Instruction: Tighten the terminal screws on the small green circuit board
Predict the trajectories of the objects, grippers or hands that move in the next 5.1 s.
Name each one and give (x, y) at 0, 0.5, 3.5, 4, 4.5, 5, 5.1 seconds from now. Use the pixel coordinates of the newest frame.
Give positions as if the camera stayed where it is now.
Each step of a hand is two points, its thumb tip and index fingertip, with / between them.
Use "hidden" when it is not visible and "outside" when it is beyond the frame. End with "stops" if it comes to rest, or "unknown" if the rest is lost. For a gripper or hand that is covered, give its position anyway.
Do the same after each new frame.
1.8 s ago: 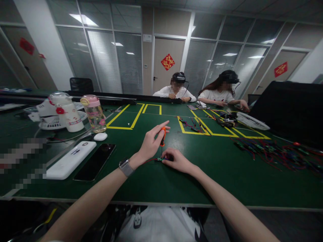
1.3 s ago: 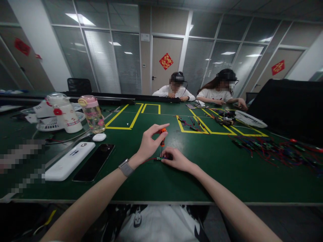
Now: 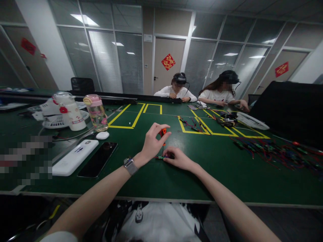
orange and black screwdriver: (164, 141) (164, 140) (171, 140) stops
right hand: (165, 160)/(163, 158) (165, 160)/(163, 158) (168, 142)/(169, 142) stops

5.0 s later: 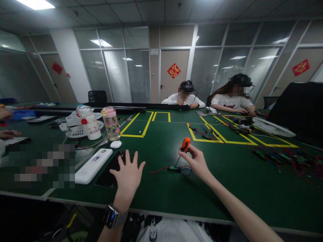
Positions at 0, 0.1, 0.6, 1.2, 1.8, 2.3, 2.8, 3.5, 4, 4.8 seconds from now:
left hand: (141, 161)/(137, 152) (141, 161)/(138, 152) (138, 170)/(142, 158) (138, 171)/(141, 160) (140, 171)/(143, 159) (144, 172)/(146, 159) (144, 172)/(141, 159) stops
right hand: (180, 152)/(180, 151) (180, 152)/(180, 151) (180, 152)/(180, 150) (181, 152)/(187, 135) stops

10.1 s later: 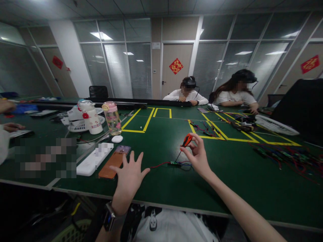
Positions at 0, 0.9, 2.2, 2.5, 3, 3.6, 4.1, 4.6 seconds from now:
orange and black screwdriver: (184, 145) (179, 145) (173, 143) (173, 141) (174, 141) (173, 141) (178, 142) (175, 143)
left hand: (146, 166)/(144, 153) (185, 136)/(191, 133) (176, 133)/(178, 130) (173, 130)/(178, 125) (174, 131)/(180, 126) (174, 129)/(179, 125) (183, 131)/(188, 130) (181, 132)/(181, 131)
right hand: (182, 148)/(189, 135) (176, 153)/(179, 139) (174, 162)/(173, 160) stops

